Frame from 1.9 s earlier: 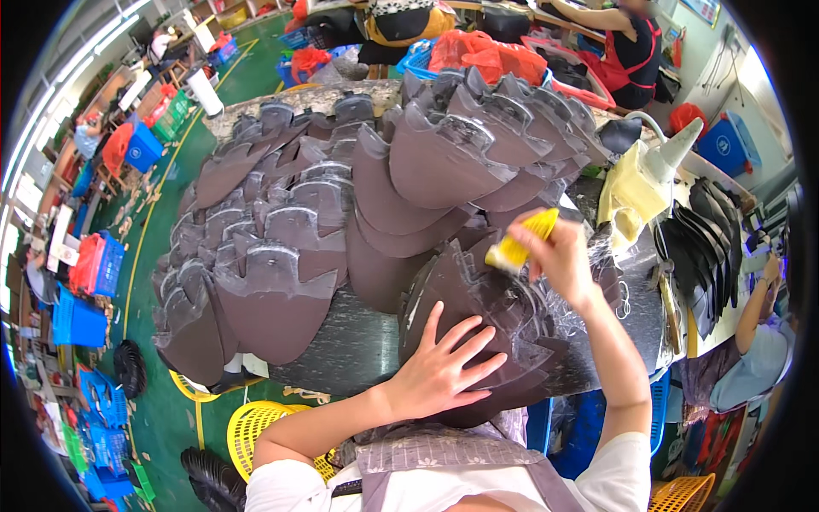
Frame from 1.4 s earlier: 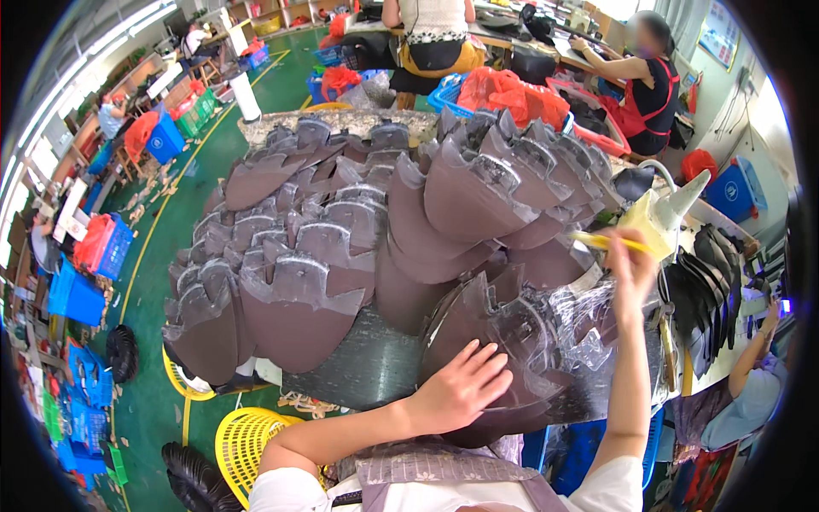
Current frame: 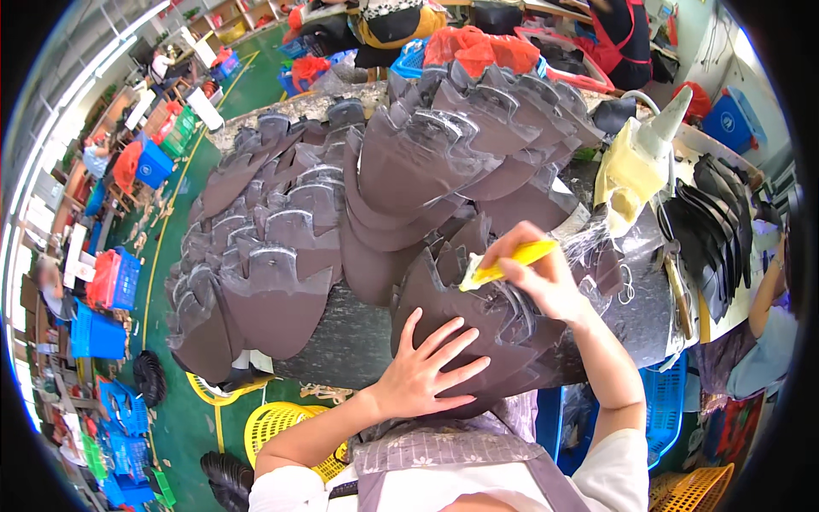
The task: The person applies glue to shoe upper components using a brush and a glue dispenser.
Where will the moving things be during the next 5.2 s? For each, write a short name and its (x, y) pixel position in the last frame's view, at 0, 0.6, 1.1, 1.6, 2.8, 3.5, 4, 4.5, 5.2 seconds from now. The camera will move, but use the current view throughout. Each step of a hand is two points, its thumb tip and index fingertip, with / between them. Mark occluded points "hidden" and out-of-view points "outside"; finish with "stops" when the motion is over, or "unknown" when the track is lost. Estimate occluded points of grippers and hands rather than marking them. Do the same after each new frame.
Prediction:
yellow glue brush: (507, 265) (551, 394) (553, 307) (563, 273) (580, 224) (537, 285) (574, 310) (544, 344) (543, 318)
brown shoe upper piece: (476, 326) (476, 326) (476, 326) (476, 326) (370, 218) (394, 179) stops
left hand: (469, 399)/(487, 364) (470, 399)/(486, 365) (472, 401)/(491, 365) (478, 398)/(495, 362) (334, 232)/(340, 202) (465, 393)/(485, 344) (478, 396)/(495, 344) (464, 389)/(495, 357) (465, 388)/(497, 356)
right hand: (519, 265)/(518, 259) (540, 397)/(552, 389) (541, 299)/(551, 300) (541, 265)/(547, 271) (585, 223)/(584, 220) (549, 282)/(546, 266) (570, 308)/(570, 302) (533, 348)/(542, 338) (529, 320)/(541, 309)

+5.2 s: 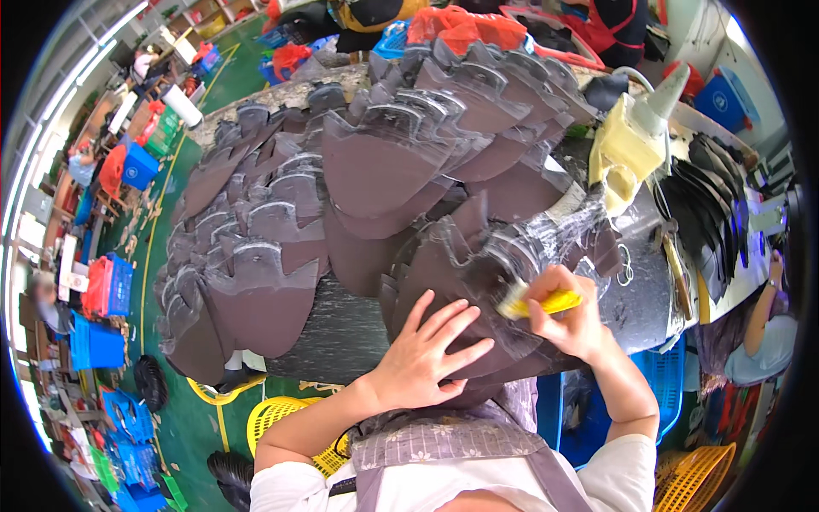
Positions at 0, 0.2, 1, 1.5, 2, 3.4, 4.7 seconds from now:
yellow glue brush: (540, 303) (528, 261) (542, 322) (532, 323) (624, 270) (577, 246) (558, 361)
brown shoe upper piece: (471, 305) (471, 305) (471, 305) (471, 305) (468, 285) (372, 181) (372, 181)
left hand: (462, 378)/(493, 344) (474, 379)/(492, 344) (470, 377)/(485, 345) (458, 377)/(483, 338) (443, 328)/(448, 293) (468, 372)/(479, 337) (470, 373)/(475, 349)
right hand: (526, 306)/(537, 294) (509, 256)/(523, 257) (534, 310)/(535, 296) (524, 318)/(526, 306) (606, 255)/(606, 241) (561, 241)/(558, 240) (546, 360)/(558, 353)

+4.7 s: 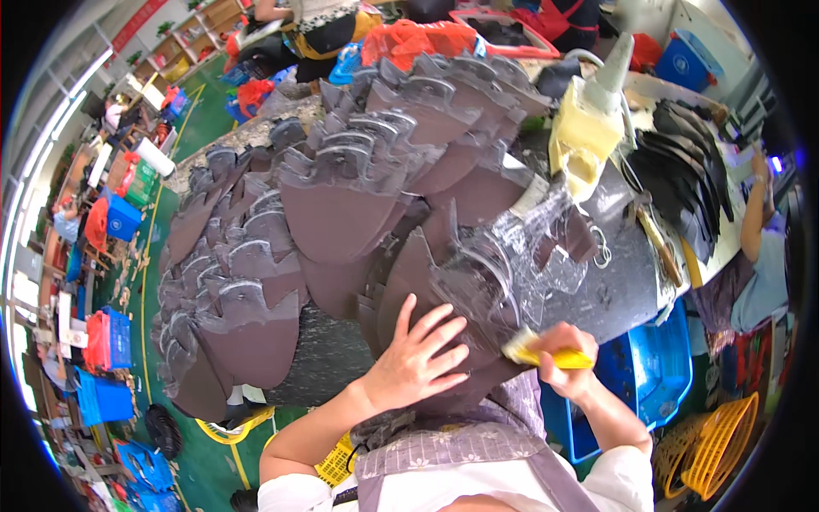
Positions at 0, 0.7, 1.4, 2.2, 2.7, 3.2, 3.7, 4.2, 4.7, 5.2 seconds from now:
yellow glue brush: (546, 353) (486, 191) (609, 174) (486, 257) (557, 248) (600, 227) (508, 364) (544, 259) (490, 252) (542, 347)
brown shoe upper piece: (448, 314) (448, 314) (250, 232) (349, 216) (349, 216) (349, 216) (349, 216) hidden hidden hidden
brown shoe upper piece: hidden hidden (457, 318) (457, 318) (457, 318) (457, 318) (415, 273) (330, 227) stops
left hand: (462, 379)/(461, 355) (464, 367)/(476, 338) (279, 272)/(229, 241) (455, 390)/(458, 329) (458, 399)/(472, 344) (443, 377)/(471, 332) (402, 334)/(425, 286) (426, 352)/(462, 316) (433, 356)/(465, 317) (431, 355)/(467, 321)
right hand: (534, 355)/(544, 347) (474, 195)/(479, 187) (601, 166)/(604, 174) (489, 262)/(490, 253) (548, 237)/(557, 241) (591, 222)/(591, 220) (506, 375)/(491, 328) (532, 258)/(530, 253) (487, 264)/(493, 250) (527, 348)/(542, 340)

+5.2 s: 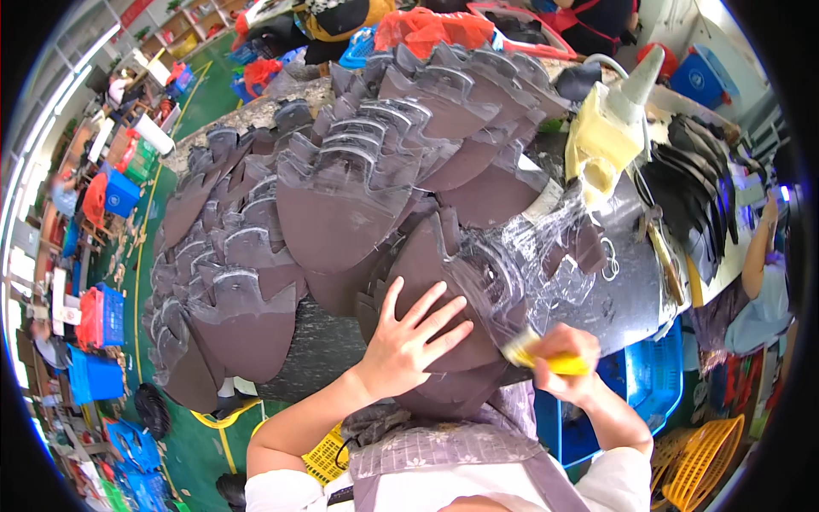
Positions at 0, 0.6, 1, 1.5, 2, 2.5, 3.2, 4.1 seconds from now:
yellow glue brush: (545, 358) (542, 168) (547, 203) (600, 171) (536, 244) (538, 284) (573, 277) (454, 231)
brown shoe upper piece: (450, 305) (457, 302) (418, 209) (486, 93) (503, 128) stops
left hand: (430, 357)/(470, 325) (433, 346)/(465, 314) (382, 235)/(392, 210) (489, 146)/(509, 96) (459, 380)/(480, 342) stops
right hand: (530, 358)/(545, 352) (537, 164)/(536, 161) (552, 219)/(551, 206) (600, 166)/(606, 168) (529, 243)/(527, 241) (535, 283)/(537, 281) (556, 270)/(558, 266) (451, 226)/(449, 222)

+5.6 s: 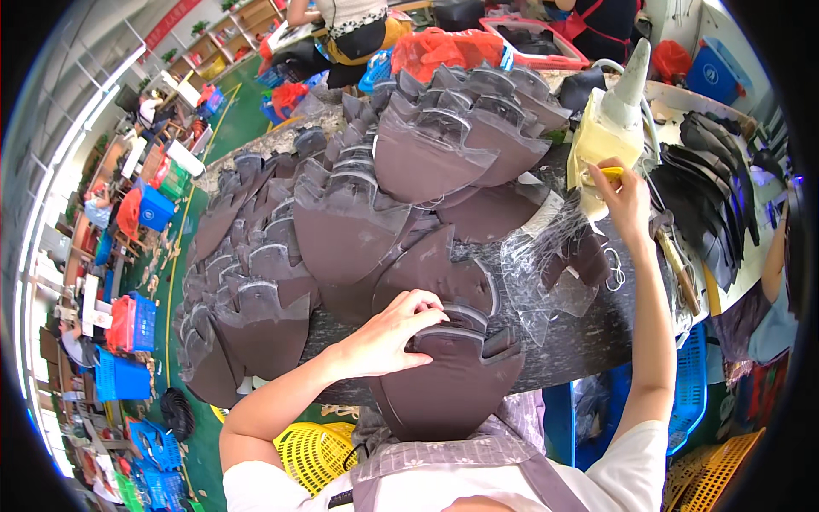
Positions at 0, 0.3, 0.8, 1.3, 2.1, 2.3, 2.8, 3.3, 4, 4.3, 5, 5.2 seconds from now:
yellow glue brush: (604, 177) (607, 171) (616, 168) (602, 164) (575, 287) (575, 266) (566, 280) (558, 398) (525, 266) (491, 219) (528, 254) (595, 249)
brown shoe upper piece: (448, 378) (434, 377) (436, 361) (415, 365) (495, 339) (475, 334) (475, 334) (475, 334) (475, 334) (475, 334) (437, 290) (446, 288)
stack of brown shoe uppers: (445, 397) (433, 396) (441, 374) (433, 379) (482, 350) (460, 356) stops
left hand: (432, 357)/(443, 323) (426, 362)/(449, 332) (440, 342)/(469, 325) (371, 368)/(410, 365) (493, 404)/(521, 360) (470, 407)/(488, 371) (464, 403)/(482, 377) (469, 404)/(485, 376) (477, 401)/(494, 362) (482, 402)/(497, 359) (418, 305)/(425, 280) (418, 304)/(424, 279)
right hand: (597, 169)/(606, 169) (594, 165)/(603, 168) (602, 158)/(617, 171) (590, 158)/(604, 164) (575, 282)/(568, 279) (565, 264)/(562, 263) (559, 271)/(565, 278) (541, 402)/(557, 391) (502, 256)/(509, 261) (481, 221)/(483, 219) (556, 241)/(545, 240) (588, 246)/(585, 239)

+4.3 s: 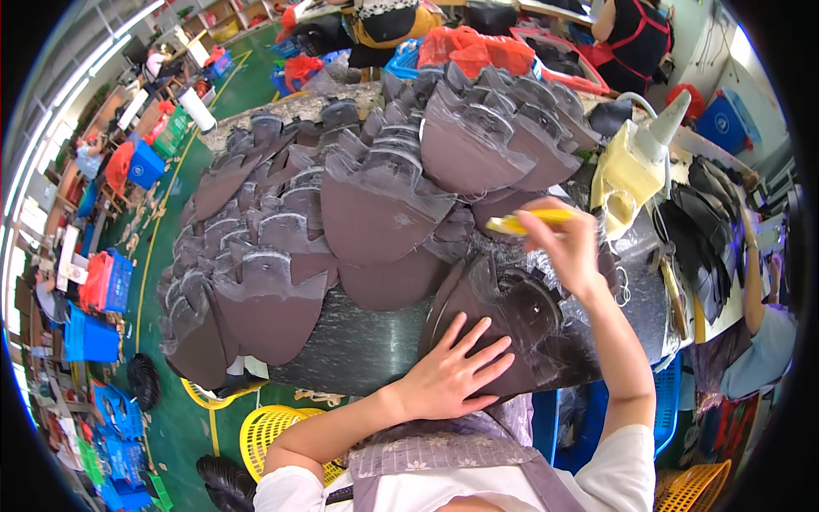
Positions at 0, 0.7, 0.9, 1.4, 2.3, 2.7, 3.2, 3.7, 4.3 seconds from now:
yellow glue brush: (527, 221) (559, 259) (617, 263) (625, 202) (566, 334) (537, 346) (614, 368) (459, 246) (641, 221)
brown shoe upper piece: (499, 326) (458, 284) (466, 283) (469, 166) (460, 168) stops
brown shoe upper piece: hidden (495, 340) (495, 340) (495, 340) (495, 340) (495, 340) (495, 340) (495, 340) (449, 303)
left hand: (491, 399)/(511, 358) (442, 297)/(447, 273) (440, 296)/(445, 271) (467, 238)/(477, 175) (476, 404)/(503, 365) (476, 403)/(501, 368) (473, 403)/(500, 369) (483, 403)/(507, 366) (442, 321)/(446, 298)
right hand: (518, 222)/(517, 220) (588, 251)/(575, 248) (612, 259)/(608, 252) (625, 193)/(629, 201) (573, 327)/(574, 322) (531, 362)/(538, 349) (580, 369)/(590, 356) (448, 251)/(457, 250) (637, 215)/(635, 220)

